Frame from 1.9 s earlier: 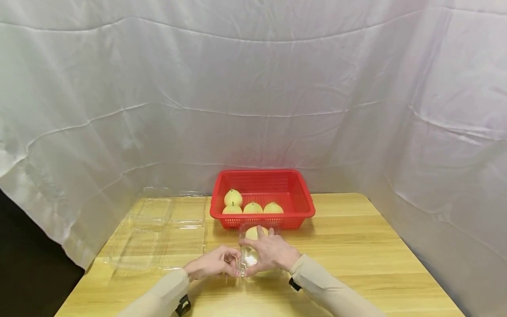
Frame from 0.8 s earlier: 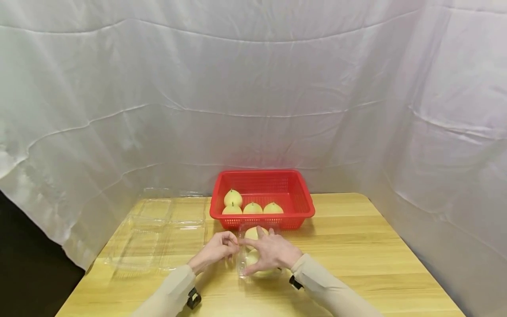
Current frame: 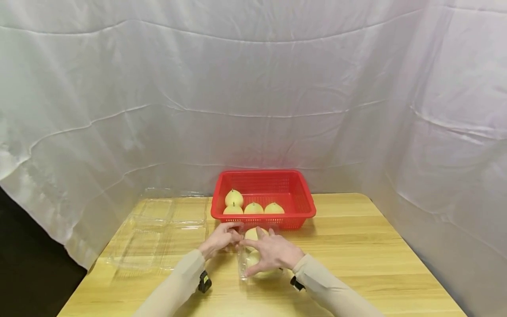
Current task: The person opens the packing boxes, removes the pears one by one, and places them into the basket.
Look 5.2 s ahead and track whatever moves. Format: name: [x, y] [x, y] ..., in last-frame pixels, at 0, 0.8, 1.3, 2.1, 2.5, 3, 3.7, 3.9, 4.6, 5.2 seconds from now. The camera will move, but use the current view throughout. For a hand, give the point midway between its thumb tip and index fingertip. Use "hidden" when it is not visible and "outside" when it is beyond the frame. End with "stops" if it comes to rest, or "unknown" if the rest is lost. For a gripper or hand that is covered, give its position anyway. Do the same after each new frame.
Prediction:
clear plastic clamshell box: [261, 254] [262, 253] [262, 254] [266, 256] [274, 258] [279, 257] [281, 253] stops
left hand: [244, 231] [245, 228] [243, 238] [241, 240] [241, 240] [243, 239] [244, 237] [244, 237] [261, 256] [271, 257]
right hand: [242, 258] [242, 257] [245, 256] [275, 234] [305, 234] [324, 250] [322, 246] [316, 230] [295, 216] [295, 216]

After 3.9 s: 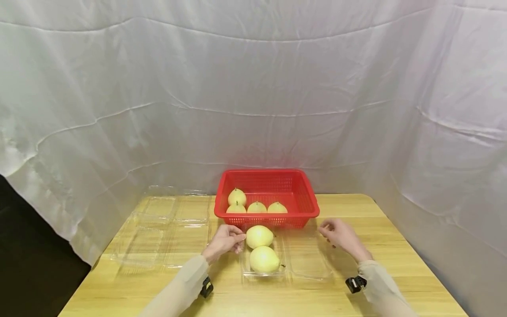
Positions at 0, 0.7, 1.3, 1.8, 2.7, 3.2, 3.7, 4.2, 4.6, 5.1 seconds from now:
yellow pear: [265, 260] [265, 260] [268, 259] [269, 259] [268, 257] [268, 248] [263, 233] [260, 226] [255, 219] [250, 209]
left hand: [247, 236] [264, 255] [274, 256] [277, 255] [275, 260] [272, 249] [268, 236] [266, 225] [260, 212] [252, 193]
right hand: [319, 230] [299, 215] stops

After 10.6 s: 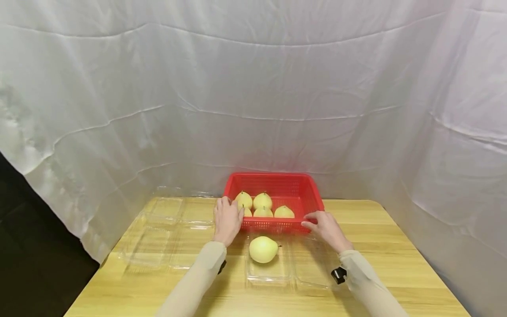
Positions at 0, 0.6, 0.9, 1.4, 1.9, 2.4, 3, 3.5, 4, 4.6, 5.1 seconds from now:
yellow pear: [264, 249] [264, 249] [264, 249] [264, 249] [264, 249] [263, 250] [263, 251] [262, 250] [266, 244] [273, 238] [279, 225]
left hand: [241, 207] [226, 210] stops
right hand: [304, 221] [304, 221] [301, 220] [291, 228] [274, 242] [264, 249] [261, 252] [260, 252] [265, 246] [271, 240] [277, 226]

